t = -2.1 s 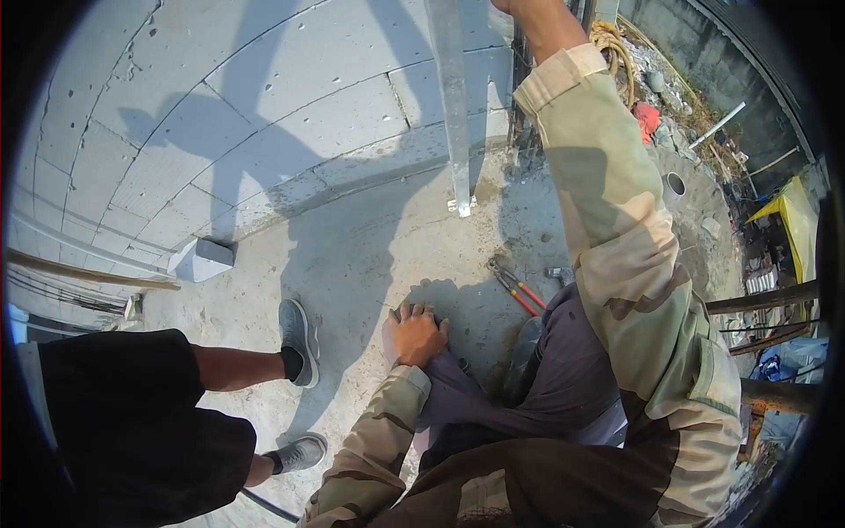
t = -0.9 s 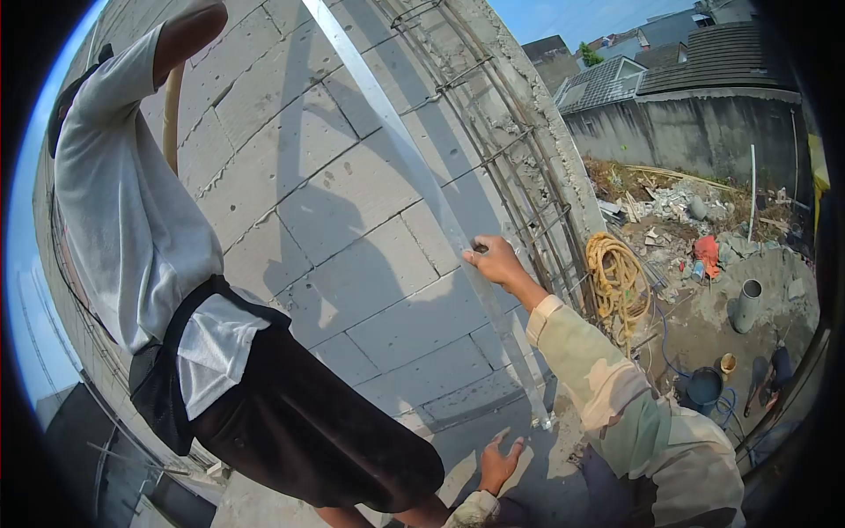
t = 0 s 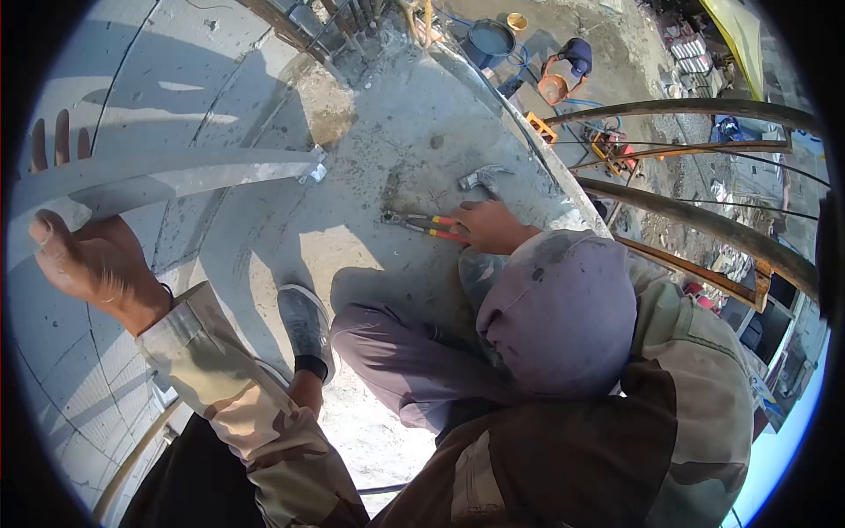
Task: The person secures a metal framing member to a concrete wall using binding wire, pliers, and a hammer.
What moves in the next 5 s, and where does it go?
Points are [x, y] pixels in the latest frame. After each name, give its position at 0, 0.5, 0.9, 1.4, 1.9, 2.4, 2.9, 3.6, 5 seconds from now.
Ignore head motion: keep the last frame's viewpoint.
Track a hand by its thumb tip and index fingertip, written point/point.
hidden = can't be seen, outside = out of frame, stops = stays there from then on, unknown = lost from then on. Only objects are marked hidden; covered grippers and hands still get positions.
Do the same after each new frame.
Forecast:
thin binding wire: hidden hidden hidden hidden hidden [431, 498] outside outside outside
right hand: [458, 232]/[457, 220] [532, 233]/[536, 234] [506, 344]/[509, 342] [498, 479]/[494, 475] outside [428, 501]/[419, 499] outside outside outside

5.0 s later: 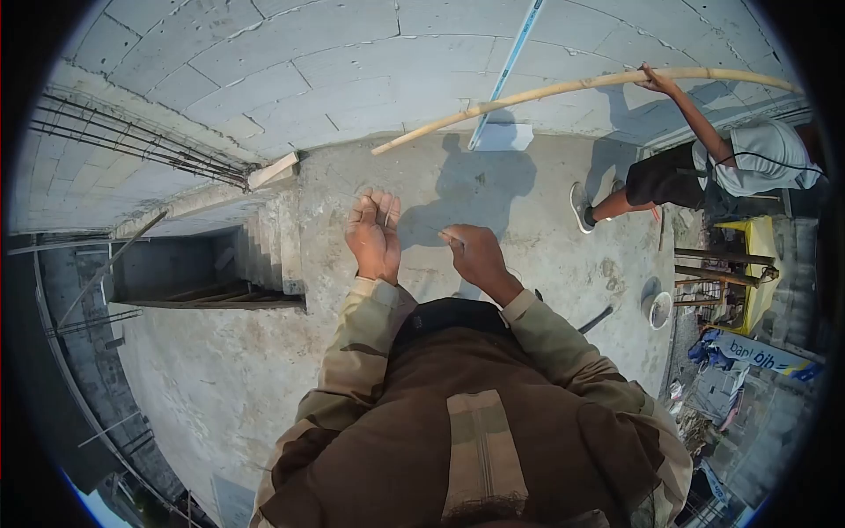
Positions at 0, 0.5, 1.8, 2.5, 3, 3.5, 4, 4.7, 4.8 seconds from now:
thin binding wire: [417, 231] [418, 136] [503, 209] [453, 184] [458, 338] [509, 526] outside outside outside
left hand: [365, 198]/[370, 190] [388, 100]/[393, 100] [506, 170]/[510, 178] [448, 122]/[450, 126] [496, 312]/[503, 308] [528, 526]/[531, 524] outside outside outside
right hand: [446, 241]/[442, 236] [445, 160]/[443, 162] [497, 244]/[498, 243] [470, 238]/[477, 226] [441, 378]/[448, 367] [458, 521]/[456, 518] outside outside outside

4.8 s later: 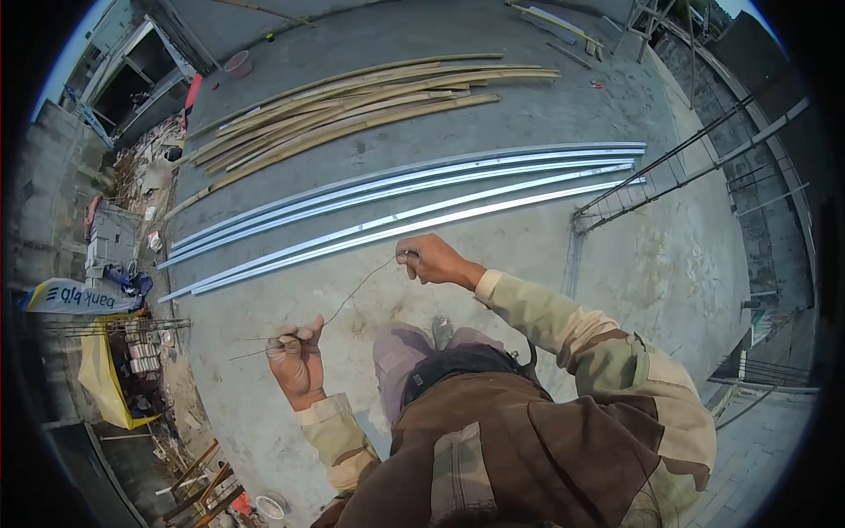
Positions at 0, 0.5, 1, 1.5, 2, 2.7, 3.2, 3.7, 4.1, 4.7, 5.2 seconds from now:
thin binding wire: [338, 309] [253, 94] [281, 72] [382, 118] [400, 125] [400, 136] [445, 237] [523, 435] [506, 494] hidden hidden
short split bamboo slat: hidden hidden hidden hidden hidden [386, 108] [316, 161] [158, 353] outside outside outside
left hand: [283, 338]/[286, 327] [209, 150]/[209, 145] [243, 115]/[242, 112] [358, 130]/[363, 131] [382, 131]/[391, 137] [388, 144]/[394, 146] [418, 192]/[415, 191] [531, 433]/[520, 427] [511, 511]/[505, 507] outside outside
right hand: [404, 263]/[405, 265] [301, 39]/[300, 47] [299, 35]/[303, 41] [376, 91]/[373, 85] [378, 65]/[381, 66] [392, 109]/[387, 106] [370, 98]/[371, 98] [250, 317]/[254, 311] outside outside outside

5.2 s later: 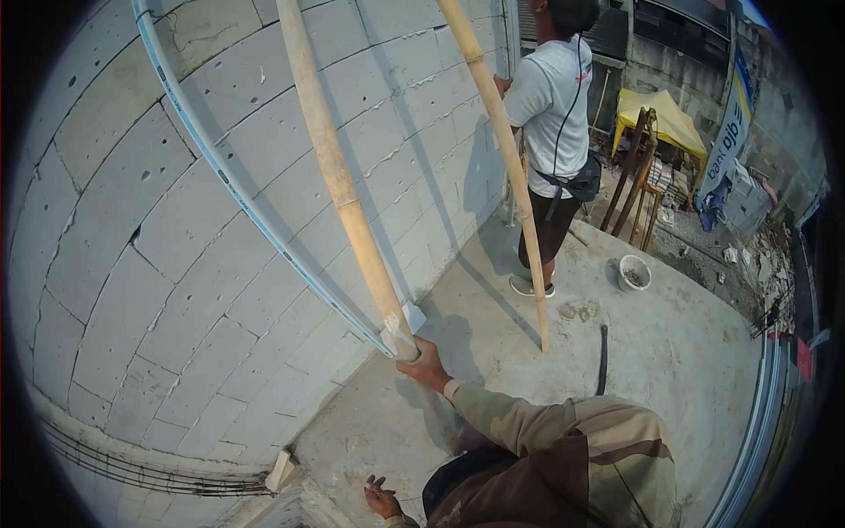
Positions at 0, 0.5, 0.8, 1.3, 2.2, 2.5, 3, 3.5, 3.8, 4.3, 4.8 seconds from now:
short split bamboo slat: [363, 244] [431, 195] [419, 221] [447, 342] outside hidden hidden hidden hidden hidden hidden
left hand: [368, 482]/[374, 476] [312, 353]/[320, 355] [303, 322]/[312, 326] [357, 371]/[365, 370] [657, 477]/[641, 480] unknown
right hand: [397, 363]/[400, 342] [373, 255]/[388, 249] [357, 260]/[374, 254] [447, 451]/[467, 449] unknown

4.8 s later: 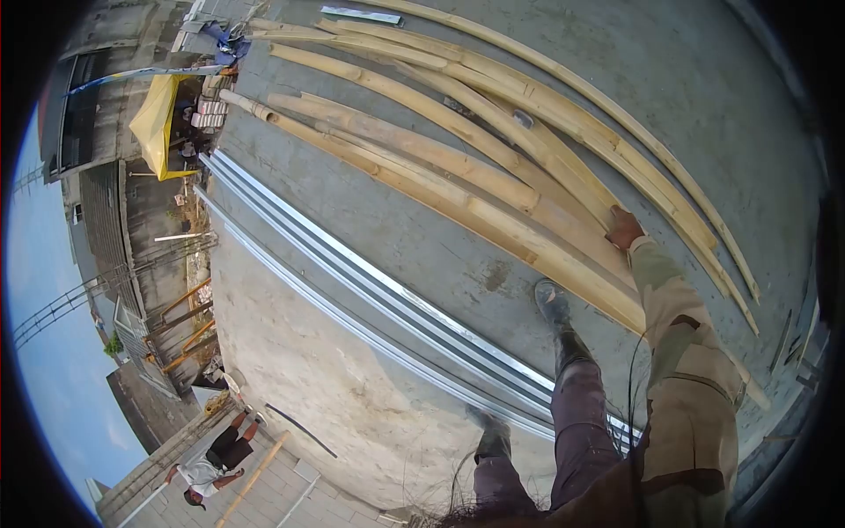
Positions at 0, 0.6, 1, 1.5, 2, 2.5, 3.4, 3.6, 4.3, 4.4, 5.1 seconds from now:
long split bamboo slat: [548, 148] [583, 129] outside [145, 498] outside outside outside outside [244, 510] [244, 508] [247, 490]
left hand: [418, 489]/[421, 492] [432, 521]/[436, 521] outside outside outside outside outside outside [261, 522]/[261, 519] [260, 520]/[260, 517] [257, 504]/[255, 502]
right hand: [609, 233]/[611, 209] [671, 245]/[691, 218] unknown

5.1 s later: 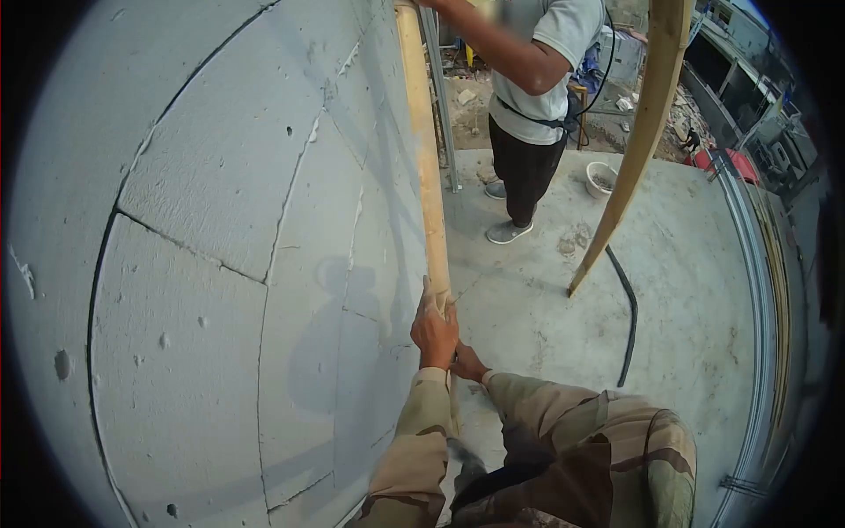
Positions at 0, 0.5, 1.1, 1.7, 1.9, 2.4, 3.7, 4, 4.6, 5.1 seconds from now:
thin binding wire: hidden hidden hidden hidden hidden hidden hidden hidden [462, 509] [637, 503]
long split bamboo slat: [433, 224] [443, 295] [445, 291] [434, 156] stops
left hand: [451, 299]/[426, 280] [462, 488]/[463, 485] [459, 497]/[464, 496] [457, 452]/[459, 452] [461, 449]/[462, 448] [460, 479]/[462, 473] [472, 499]/[472, 495] [463, 497]/[465, 493] [442, 495]/[449, 487] [625, 499]/[624, 501]
right hand: [437, 364]/[446, 338] [430, 341]/[439, 319] [432, 346]/[442, 332] [455, 383]/[473, 367] [487, 409]/[500, 397] [574, 385]/[577, 394] unknown

